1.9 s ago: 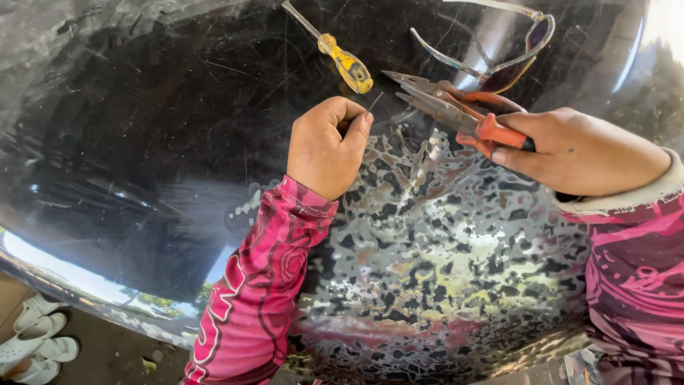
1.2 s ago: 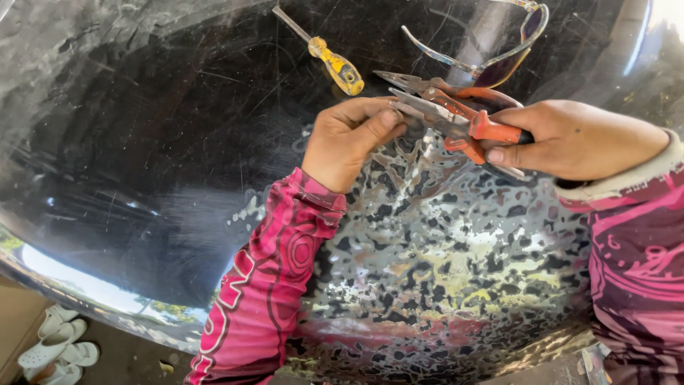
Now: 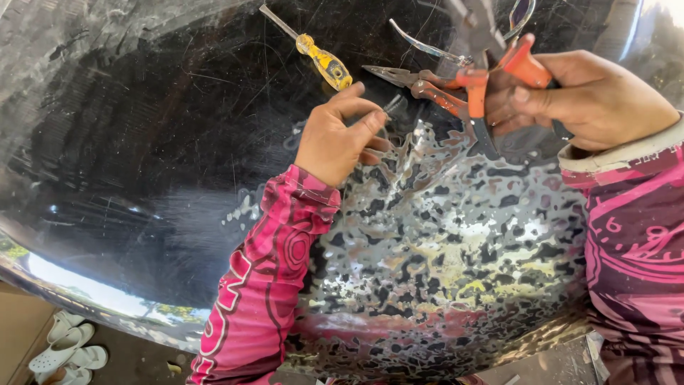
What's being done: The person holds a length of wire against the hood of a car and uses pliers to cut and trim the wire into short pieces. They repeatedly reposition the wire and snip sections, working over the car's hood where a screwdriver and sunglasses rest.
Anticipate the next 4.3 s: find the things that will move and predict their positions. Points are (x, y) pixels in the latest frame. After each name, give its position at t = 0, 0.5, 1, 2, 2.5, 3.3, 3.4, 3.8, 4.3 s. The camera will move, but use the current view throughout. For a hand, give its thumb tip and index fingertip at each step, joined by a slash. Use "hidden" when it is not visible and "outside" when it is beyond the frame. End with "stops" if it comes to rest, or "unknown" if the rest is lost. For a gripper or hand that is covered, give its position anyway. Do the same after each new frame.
orange-handled long-nose pliers: (493, 62) (472, 64) (432, 96) (415, 107) (411, 110) (419, 113) stops
length of thin wire: (376, 120) (336, 79) (337, 87) (338, 91) (336, 90) (342, 93) (342, 93) (345, 94) (349, 95)
left hand: (381, 115)/(386, 120) (332, 84)/(340, 76) (340, 93)/(345, 66) (337, 96)/(346, 73) (337, 96)/(344, 73) (343, 98)/(346, 84) (345, 101)/(349, 87) stops
right hand: (510, 106)/(484, 98) (489, 108)/(458, 73) (442, 133)/(431, 71) (425, 137)/(421, 88) (419, 140)/(419, 85) (425, 139)/(425, 90) (422, 139)/(421, 91) (419, 137)/(416, 73) (421, 135)/(416, 87)

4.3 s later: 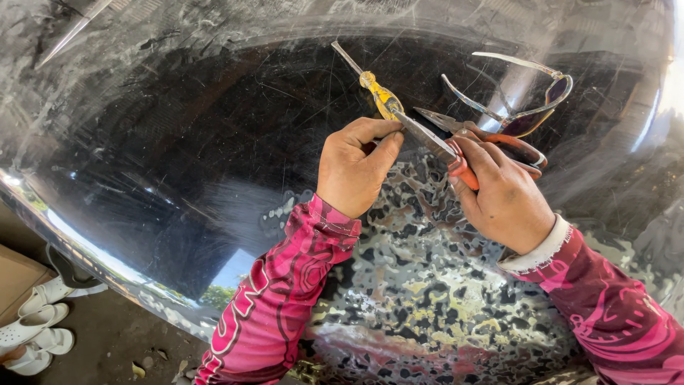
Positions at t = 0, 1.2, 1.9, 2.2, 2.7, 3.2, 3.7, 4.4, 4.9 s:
orange-handled long-nose pliers: (453, 159) (451, 160) (446, 162) (444, 162) (447, 165) (464, 187) (479, 217) (495, 219) (477, 161)
length of thin wire: (398, 133) (401, 134) (400, 133) (396, 136) (395, 142) (412, 170) (432, 242) (472, 250) (382, 128)
left hand: (399, 139)/(404, 127) (403, 140)/(403, 135) (403, 139)/(403, 134) (398, 139)/(401, 132) (396, 146)/(406, 131) (410, 169)/(394, 173) (430, 261)/(436, 235) (457, 267)/(457, 252) (389, 142)/(389, 136)
right hand: (454, 178)/(457, 137) (451, 177)/(454, 138) (444, 185)/(452, 136) (439, 186)/(446, 149) (446, 178)/(453, 149) (453, 204)/(449, 182) (471, 205)/(462, 177) (462, 213)/(459, 186) (470, 195)/(449, 159)

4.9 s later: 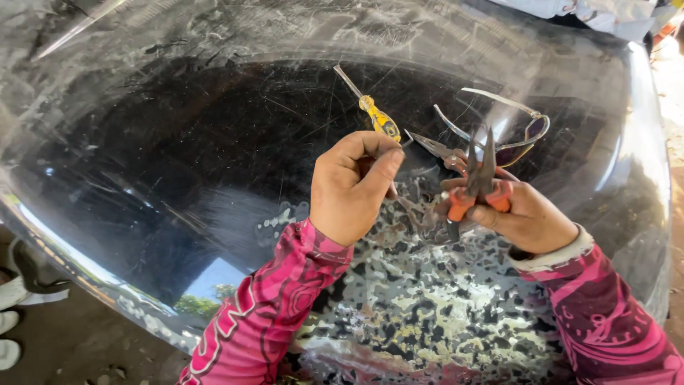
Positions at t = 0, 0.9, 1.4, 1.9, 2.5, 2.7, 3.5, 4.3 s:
orange-handled long-nose pliers: (479, 187) (448, 195) (448, 196) (449, 191) (454, 194) (456, 187) (459, 190) (456, 185)
length of thin wire: (398, 149) (402, 156) (402, 160) (389, 152) (393, 154) (414, 173) stops
left hand: (403, 162)/(404, 157) (400, 159)/(401, 153) (405, 164)/(408, 163) (389, 152)/(393, 151) (391, 156)/(394, 151) (412, 173)/(412, 166) (413, 178)/(413, 177) (408, 174)/(409, 171)
right hand: (471, 218)/(452, 183) (450, 227)/(442, 219) (447, 222)/(436, 208) (452, 231)/(441, 224) (449, 216)/(450, 163) (456, 210)/(460, 153) (459, 203)/(463, 153) (457, 198)/(462, 163)

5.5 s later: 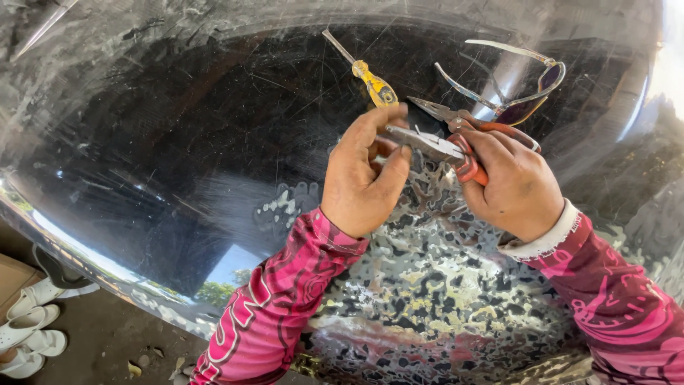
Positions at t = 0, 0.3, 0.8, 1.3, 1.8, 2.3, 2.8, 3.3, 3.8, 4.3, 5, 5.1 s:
orange-handled long-nose pliers: (460, 156) (466, 168) (489, 213) (505, 206) (506, 220) (509, 218) (488, 203) (469, 172) (460, 171) stops
length of thin wire: (408, 148) (401, 181) (434, 211) (445, 219) (473, 247) (478, 249) (450, 213) (408, 160) (423, 181) (419, 177) (408, 173) (407, 173)
left hand: (402, 149)/(401, 121) (401, 172)/(418, 144) (419, 222)/(437, 200) (442, 232)/(448, 208) (479, 257)/(464, 237) (484, 270)/(469, 244) (447, 227)/(446, 216) (403, 169)/(400, 165) (419, 184)/(418, 174) (413, 181)/(411, 171) (406, 178)/(405, 167) (406, 177)/(404, 167)
right hand: (462, 160)/(460, 129) (465, 170)/(465, 147) (489, 219)/(485, 187) (501, 191)/(490, 172) (478, 206)/(475, 182) (477, 195)/(480, 176) (470, 205)/(459, 180) (456, 180)/(447, 138) (468, 167)/(470, 120) (471, 169)/(475, 116) stops

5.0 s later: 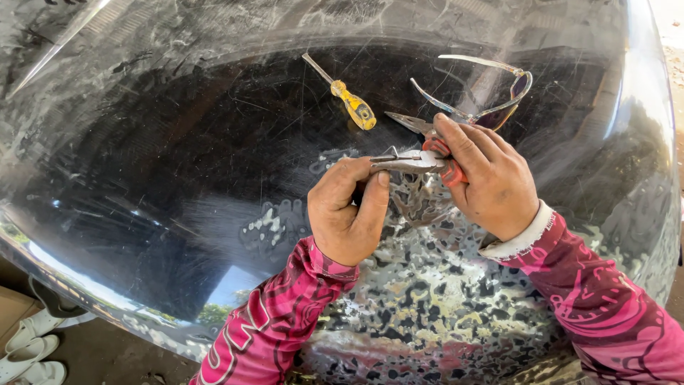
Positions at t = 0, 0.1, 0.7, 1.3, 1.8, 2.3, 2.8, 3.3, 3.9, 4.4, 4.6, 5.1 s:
orange-handled long-nose pliers: (439, 161) (439, 162) (434, 165) (444, 166) (404, 137) (415, 143) (431, 133) (431, 167) (444, 179) (446, 186) (438, 190) (462, 175)
length of thin wire: (386, 170) (386, 171) (383, 163) (389, 166) (353, 141) (362, 142) (320, 130) (338, 140) (366, 151) (377, 155) (369, 154) (351, 155)
left hand: (384, 175)/(381, 164) (384, 174)/(381, 164) (381, 168)/(382, 158) (385, 168)/(389, 156) (349, 145)/(352, 137) (352, 153)/(357, 153) (320, 132)/(322, 129) (364, 144)/(352, 145) (395, 177)/(380, 143) (396, 177)/(392, 138) (387, 181)/(386, 145) (376, 179)/(368, 146)
right hand: (447, 168)/(443, 114) (446, 168)/(441, 116) (433, 181)/(434, 140) (438, 178)/(438, 148) (415, 151)/(424, 123) (417, 165)/(422, 140) (436, 178)/(428, 157) (445, 193)/(468, 178) (460, 207)/(457, 192) (459, 213)/(456, 203) (454, 215)/(452, 205) (476, 201)/(458, 192)

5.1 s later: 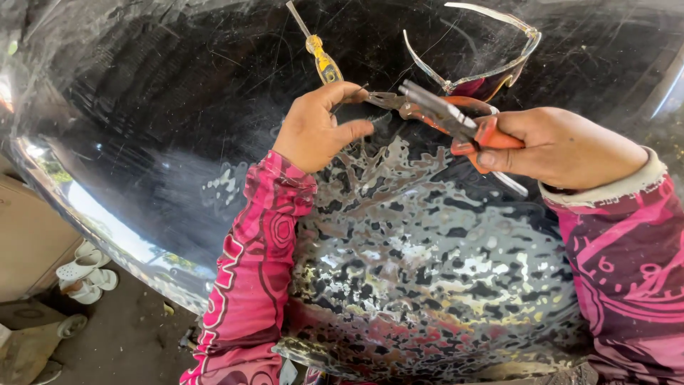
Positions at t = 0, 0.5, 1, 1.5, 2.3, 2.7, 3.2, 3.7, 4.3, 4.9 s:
orange-handled long-nose pliers: (470, 130) (417, 144) (445, 103) (438, 128) (439, 123) (441, 123) (438, 124) (439, 123) (444, 133) (451, 151)
length of thin wire: (344, 105) (383, 130) (353, 107) (367, 108) (374, 104) (375, 106) (373, 107) (375, 107) (392, 107) (383, 129)
left hand: (370, 132)/(364, 96) (407, 138)/(410, 123) (345, 103)/(382, 85) (362, 112)/(372, 101) (374, 117)/(382, 100) (372, 116)/(381, 100) (371, 118)/(381, 103) (371, 116)/(380, 101) (381, 117)/(394, 105) (389, 150)/(386, 144)
right hand: (482, 160)/(465, 149) (416, 176)/(411, 126) (427, 156)/(419, 119) (440, 158)/(426, 87) (435, 151)/(434, 80) (435, 151)/(434, 81) (433, 150)/(429, 82) (438, 144)/(440, 106) (442, 162)/(438, 127) (461, 200)/(440, 175)

